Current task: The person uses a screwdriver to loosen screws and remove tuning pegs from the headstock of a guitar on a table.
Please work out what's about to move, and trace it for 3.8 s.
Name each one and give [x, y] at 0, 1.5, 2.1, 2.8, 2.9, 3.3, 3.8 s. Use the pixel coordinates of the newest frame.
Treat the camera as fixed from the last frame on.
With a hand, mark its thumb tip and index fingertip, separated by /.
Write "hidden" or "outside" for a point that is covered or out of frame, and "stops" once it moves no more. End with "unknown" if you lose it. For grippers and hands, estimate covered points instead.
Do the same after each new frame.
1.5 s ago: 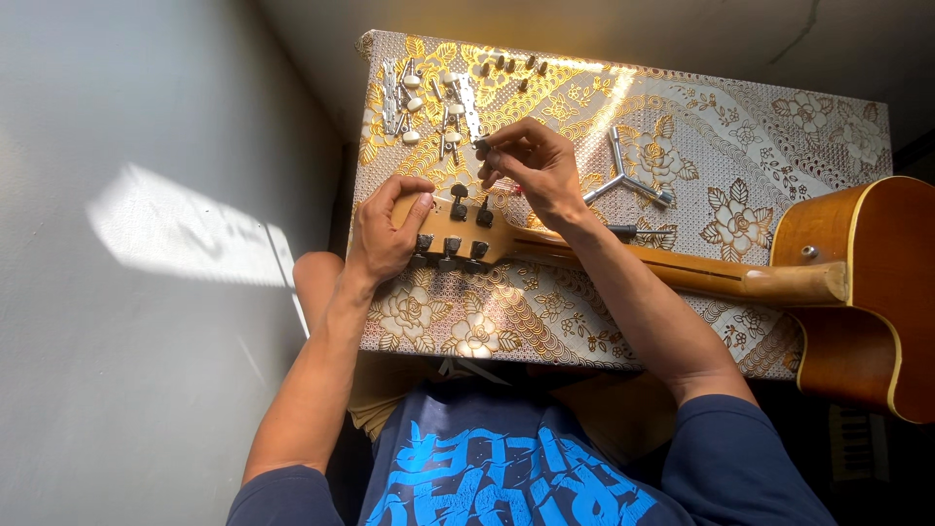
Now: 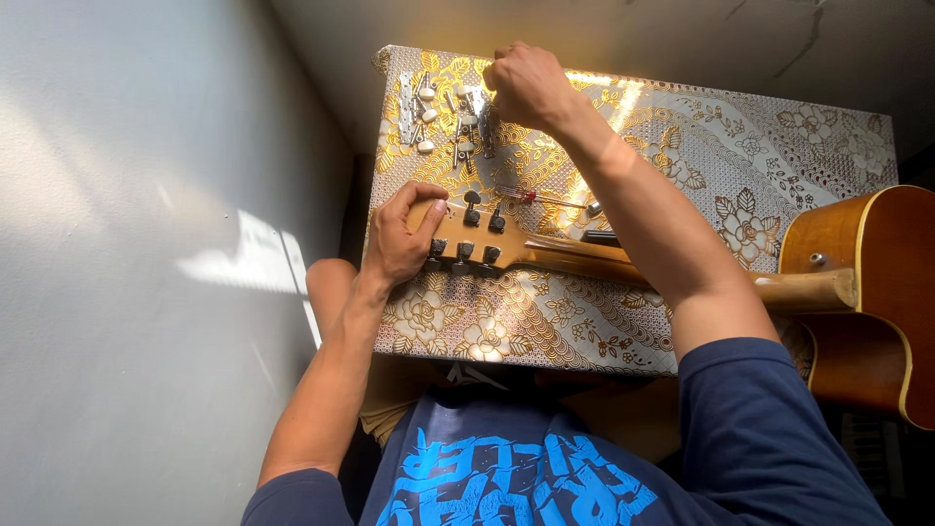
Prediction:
small red-handled screwdriver: [541, 200] [492, 205] [489, 210] hidden hidden hidden hidden
left hand: [442, 207]/[445, 198] [454, 221]/[460, 212] [454, 223]/[460, 213] [465, 225]/[471, 213] [474, 229]/[476, 219] stops
right hand: [520, 89]/[514, 99] [503, 190]/[506, 175] [499, 201]/[495, 188] [483, 204]/[480, 193] [484, 203]/[478, 192] [491, 201]/[491, 186] [489, 203]/[489, 189]

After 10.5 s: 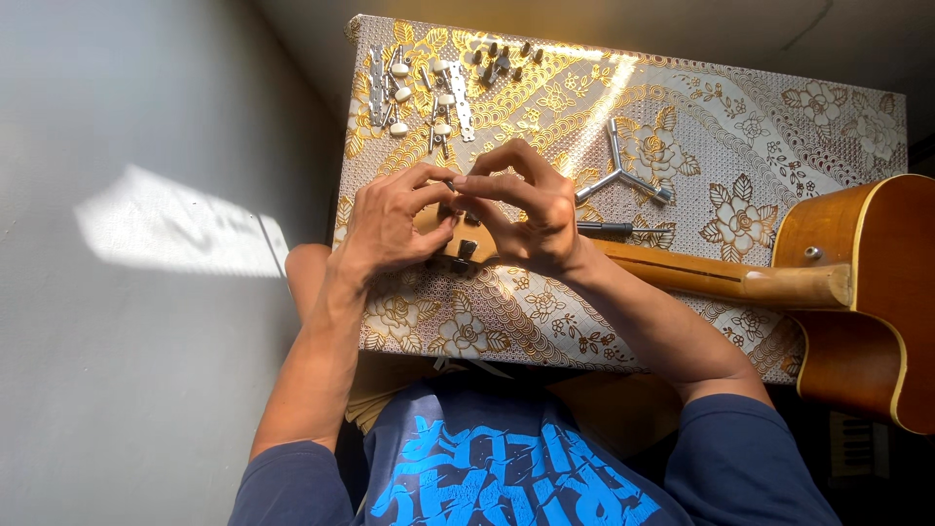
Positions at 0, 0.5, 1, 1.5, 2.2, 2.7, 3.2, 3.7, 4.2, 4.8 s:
right hand: [462, 194]/[457, 186] [466, 191]/[461, 181] [464, 187]/[465, 177] [467, 189]/[465, 177] [465, 187]/[460, 175] [467, 182]/[462, 172] [473, 181]/[466, 171] [471, 181]/[466, 171] [472, 180]/[465, 166] [466, 185]/[461, 174]

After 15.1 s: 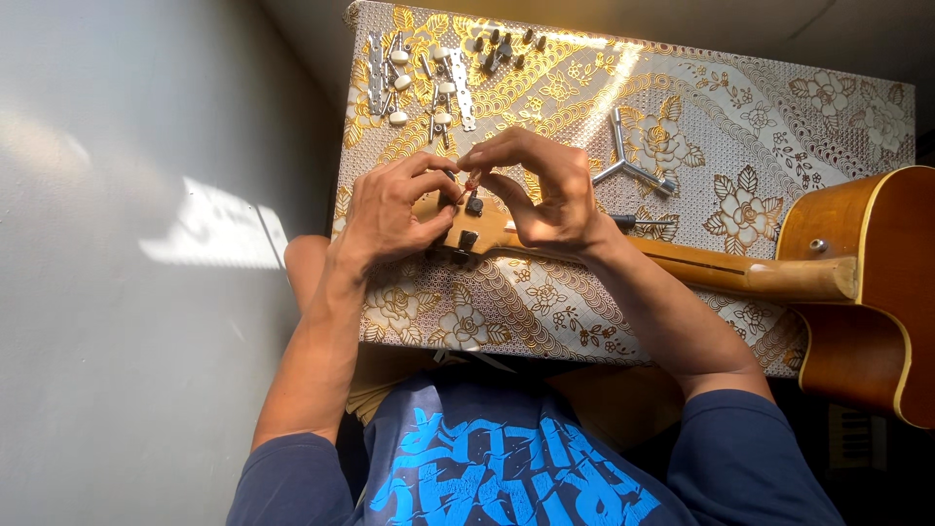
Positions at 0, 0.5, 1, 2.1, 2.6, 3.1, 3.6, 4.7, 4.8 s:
small red-handled screwdriver: [470, 184] [473, 185] [471, 184] [472, 181] [474, 182] [477, 183] [541, 158] hidden hidden
left hand: [452, 208]/[452, 205] [452, 208]/[454, 205] [451, 207]/[453, 204] [452, 206]/[454, 203] [450, 209]/[452, 204] [454, 209]/[454, 204] [451, 205]/[457, 202] [443, 203]/[458, 188] [444, 204]/[459, 188]
right hand: [475, 172]/[468, 164] [472, 176]/[475, 169] [474, 169]/[475, 161] [472, 175]/[473, 158] [472, 171]/[476, 164] [484, 166]/[476, 175] [529, 114]/[519, 102] [457, 207]/[469, 209] [457, 209]/[471, 208]

